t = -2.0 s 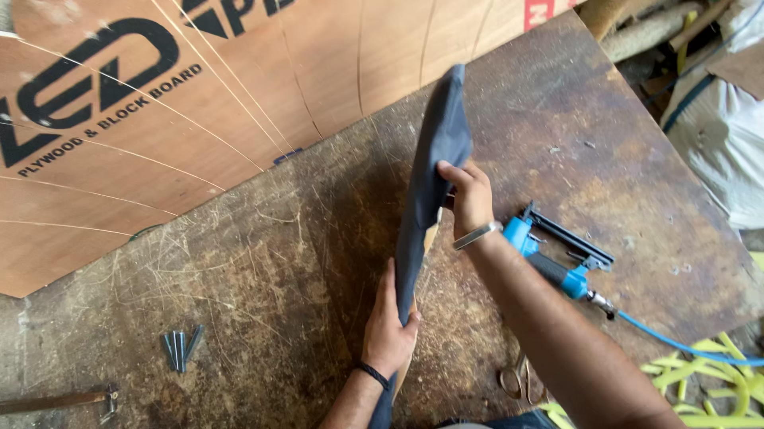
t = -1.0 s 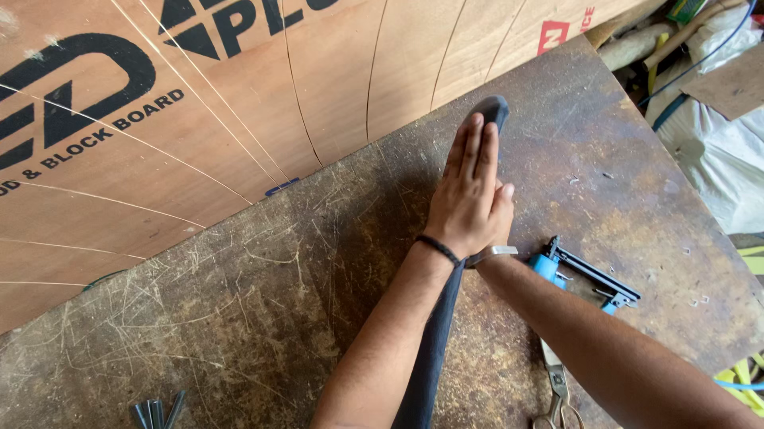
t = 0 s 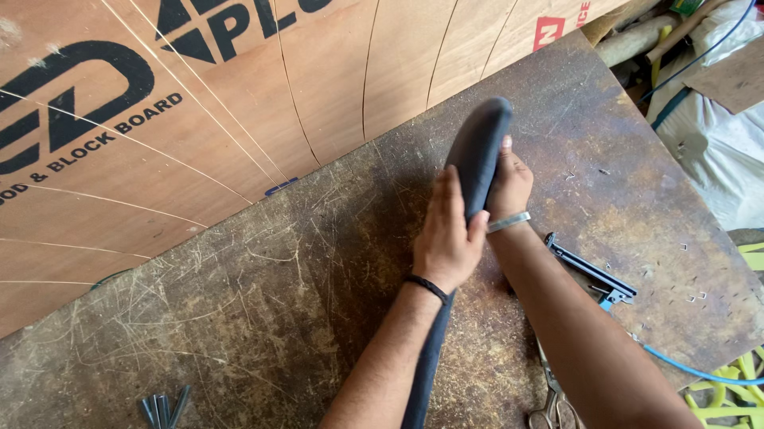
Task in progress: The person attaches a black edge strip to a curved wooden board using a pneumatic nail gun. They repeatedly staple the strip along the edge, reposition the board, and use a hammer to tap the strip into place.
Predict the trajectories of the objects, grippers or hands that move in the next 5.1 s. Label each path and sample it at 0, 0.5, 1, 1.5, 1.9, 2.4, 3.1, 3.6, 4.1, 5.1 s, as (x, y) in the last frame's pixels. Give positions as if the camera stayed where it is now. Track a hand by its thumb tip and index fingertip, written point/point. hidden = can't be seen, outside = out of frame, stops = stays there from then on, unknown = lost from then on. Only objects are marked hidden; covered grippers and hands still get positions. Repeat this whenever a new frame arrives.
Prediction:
curved wooden board with black fabric edging: (454, 244) (443, 274) (439, 273) (455, 274) (458, 274) (464, 271) (461, 279) (465, 283) (464, 269) (453, 273)
blue pneumatic staple gun: (587, 274) (587, 274) (587, 274) (577, 278) (560, 198) (517, 174) (525, 217) (523, 260) (568, 235) (617, 270)
left hand: (483, 212)/(446, 169) (494, 161)/(477, 108) (452, 186)/(419, 137) (455, 188)/(424, 134) (451, 193)/(414, 148) (455, 197)/(417, 149) (456, 241)/(426, 189) (464, 292)/(431, 236) (468, 351)/(433, 300) (468, 268)/(435, 226)
right hand: (511, 136)/(486, 152) (492, 130)/(468, 137) (465, 186)/(472, 200) (555, 310)/(571, 259) (544, 221)/(546, 187) (504, 202)/(498, 180) (515, 243)/(508, 220) (522, 281)/(523, 264) (558, 260)/(565, 221) (466, 306)/(453, 308)

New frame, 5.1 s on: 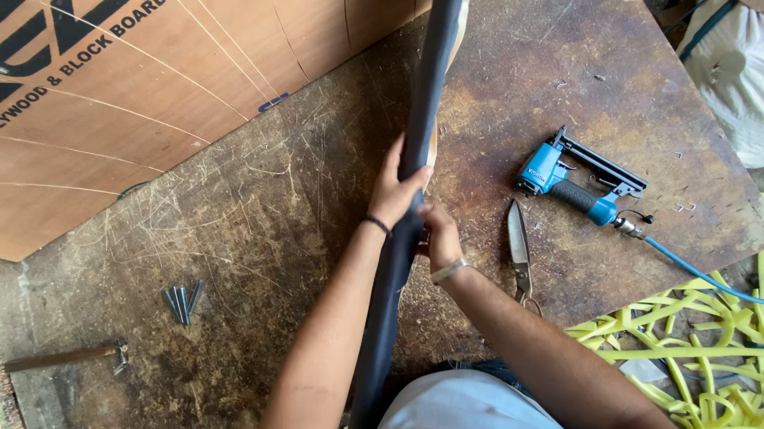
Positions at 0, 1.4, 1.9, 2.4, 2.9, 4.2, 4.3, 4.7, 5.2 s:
curved wooden board with black fabric edging: (413, 179) (405, 170) (413, 167) (418, 179) (420, 172) (403, 195) (403, 185) (408, 212) (411, 191)
blue pneumatic staple gun: (575, 181) (575, 181) (564, 164) (458, 163) (447, 203) (467, 190) stops
left hand: (425, 173)/(401, 135) (398, 207)/(381, 158) (398, 204)/(385, 156) (406, 201)/(391, 154) (405, 208)/(393, 152) (414, 188)/(392, 162) (414, 191)/(394, 166) (368, 278)/(373, 241) (405, 234)/(386, 195)
right hand: (421, 208)/(411, 212) (455, 202)/(464, 194) (551, 189)/(572, 155) (460, 181)/(475, 173) (459, 217)/(458, 199) (405, 241)/(399, 239) (411, 235)/(400, 237) (428, 235)/(418, 236) (423, 227)/(411, 232)

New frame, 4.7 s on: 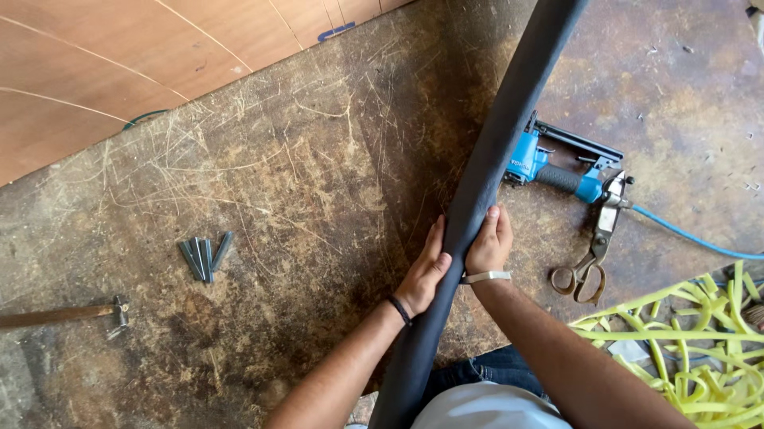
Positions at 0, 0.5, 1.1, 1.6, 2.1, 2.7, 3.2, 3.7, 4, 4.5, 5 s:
curved wooden board with black fabric edging: (483, 179) (491, 155) (477, 156) (480, 151) (479, 154) (500, 141) (500, 152) (511, 141) (505, 140) (495, 140) (492, 138)
blue pneumatic staple gun: (556, 161) (556, 161) (559, 151) (521, 181) (502, 222) (559, 221) (559, 221) (559, 221) (559, 221) (559, 212) (521, 185)
left hand: (448, 247)/(441, 208) (490, 201)/(471, 157) (451, 221)/(447, 167) (452, 215)/(445, 160) (453, 220)/(444, 156) (502, 185)/(476, 131) (499, 192)/(477, 151) (501, 213)/(488, 166) (470, 227)/(457, 184) (448, 216)/(442, 166) (448, 215)/(441, 164)
right hand: (497, 206)/(482, 206) (490, 198)/(473, 202) (542, 181)/(569, 130) (516, 210)/(534, 205) (507, 242)/(508, 220) (480, 225)/(466, 232) (494, 200)/(479, 205) (499, 204)/(486, 207) (488, 189)/(476, 195) (510, 244)/(534, 172) (506, 206)/(527, 202)

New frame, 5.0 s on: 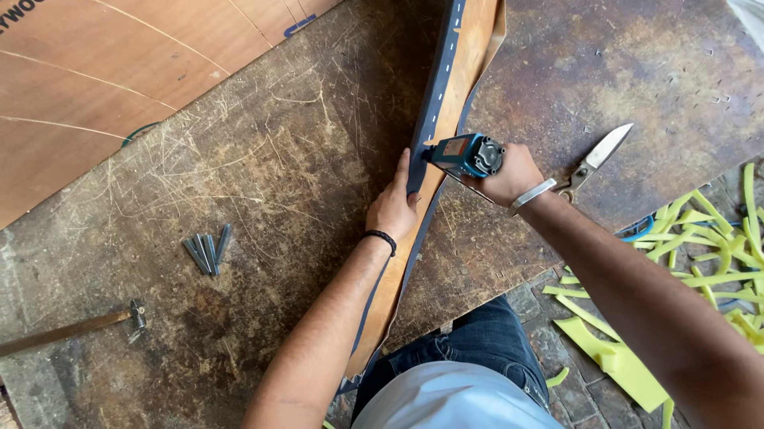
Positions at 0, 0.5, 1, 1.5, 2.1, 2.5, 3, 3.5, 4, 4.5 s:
curved wooden board with black fabric edging: (446, 119) (442, 129) (445, 137) (462, 135) (469, 130) (471, 118) (454, 115) (460, 120) (461, 121) (461, 128)
blue pneumatic staple gun: (468, 157) (451, 202) (487, 222) (495, 233) (495, 233) (495, 233) (482, 225) (475, 188) (459, 229) (512, 234)
left hand: (417, 198)/(402, 151) (419, 211)/(400, 149) (410, 258)/(396, 211) (433, 254)/(413, 210) (426, 259)/(414, 218) (452, 209)/(429, 173) (423, 229)/(407, 177) (423, 225)/(409, 173) (416, 228)/(407, 168) (409, 282)/(399, 233)
right hand: (467, 182)/(488, 176) (456, 218)/(467, 212) (475, 246)/(480, 208) (456, 218)/(442, 216) (471, 210)/(457, 214) (448, 208)/(447, 215) (466, 256)/(483, 203) (466, 212)/(475, 193) (466, 246)/(473, 232) (465, 243)/(471, 223)

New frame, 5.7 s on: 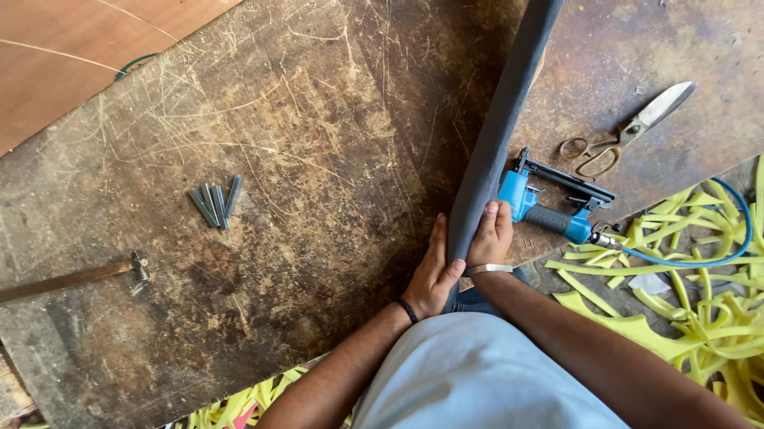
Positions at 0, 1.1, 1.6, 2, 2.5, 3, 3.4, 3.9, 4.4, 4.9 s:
curved wooden board with black fabric edging: (513, 89) (516, 122) (534, 103) (540, 107) (533, 120) (530, 133) (528, 132) (542, 118) (605, 90) (551, 84)
blue pneumatic staple gun: (547, 205) (542, 202) (520, 213) (499, 237) (468, 284) (450, 318) (443, 310) (574, 268) (559, 191) (503, 136)
wooden-handled hammer: (72, 279) (72, 279) (72, 279) (72, 279) (72, 279) (72, 279) (72, 279) (72, 279) (72, 279) (59, 298)
left hand: (465, 261)/(444, 217) (449, 228)/(445, 180) (449, 234)/(444, 184) (451, 246)/(444, 191) (429, 284)/(418, 232) (415, 299)/(414, 252) (411, 297)/(410, 251) (410, 260)/(401, 241) (352, 217)/(333, 212) (170, 285)/(139, 262)
right hand: (498, 204)/(487, 212) (516, 237)/(550, 181) (528, 241)/(542, 235) (498, 257)/(518, 247) (481, 297)/(494, 290) (465, 328)/(469, 304) (470, 322)/(461, 296) (570, 288)/(593, 295) (551, 219)/(552, 169) (509, 179)/(512, 147)

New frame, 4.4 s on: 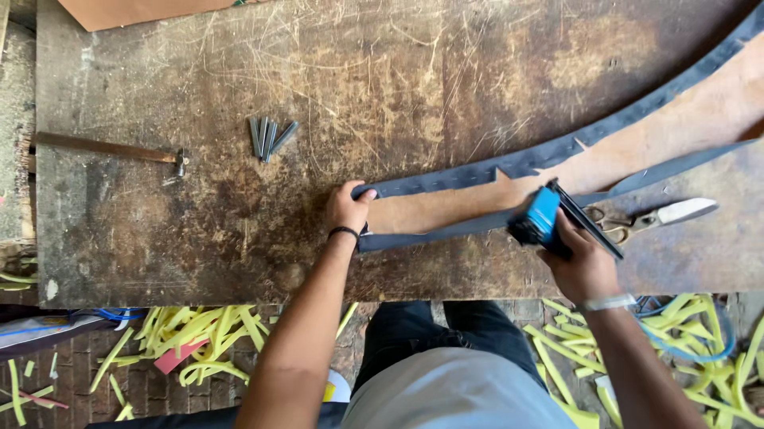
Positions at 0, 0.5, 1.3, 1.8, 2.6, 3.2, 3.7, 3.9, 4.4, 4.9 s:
curved wooden board with black fabric edging: (621, 149) (579, 131) (579, 131) (608, 142) (600, 125) (588, 129) (576, 125) (576, 125) (576, 125) (607, 117)
blue pneumatic staple gun: (555, 220) (518, 153) (467, 141) (467, 141) (467, 141) (467, 141) (467, 141) (467, 141) (486, 148) (529, 164)
wooden-handled hammer: (112, 149) (97, 149) (266, 124) (373, 210) (376, 210) (396, 221) (400, 227) (398, 210) (268, 122) (254, 126)
left hand: (373, 194)/(359, 183) (200, 194)/(184, 164) (374, 114)/(396, 121) (392, 227)/(374, 239) (391, 225)/(372, 238) (389, 230)/(368, 240) (378, 235)/(364, 244) (373, 230)/(371, 237) (299, 179)/(295, 173) (390, 199)/(389, 173)
right hand: (543, 255)/(559, 211) (519, 205)/(531, 178) (389, 207)/(399, 206) (428, 247)/(438, 247) (423, 244)/(434, 250) (427, 249)/(439, 260) (430, 252)/(441, 268) (410, 231)/(426, 227) (468, 182)/(490, 153) (535, 203)/(545, 160)

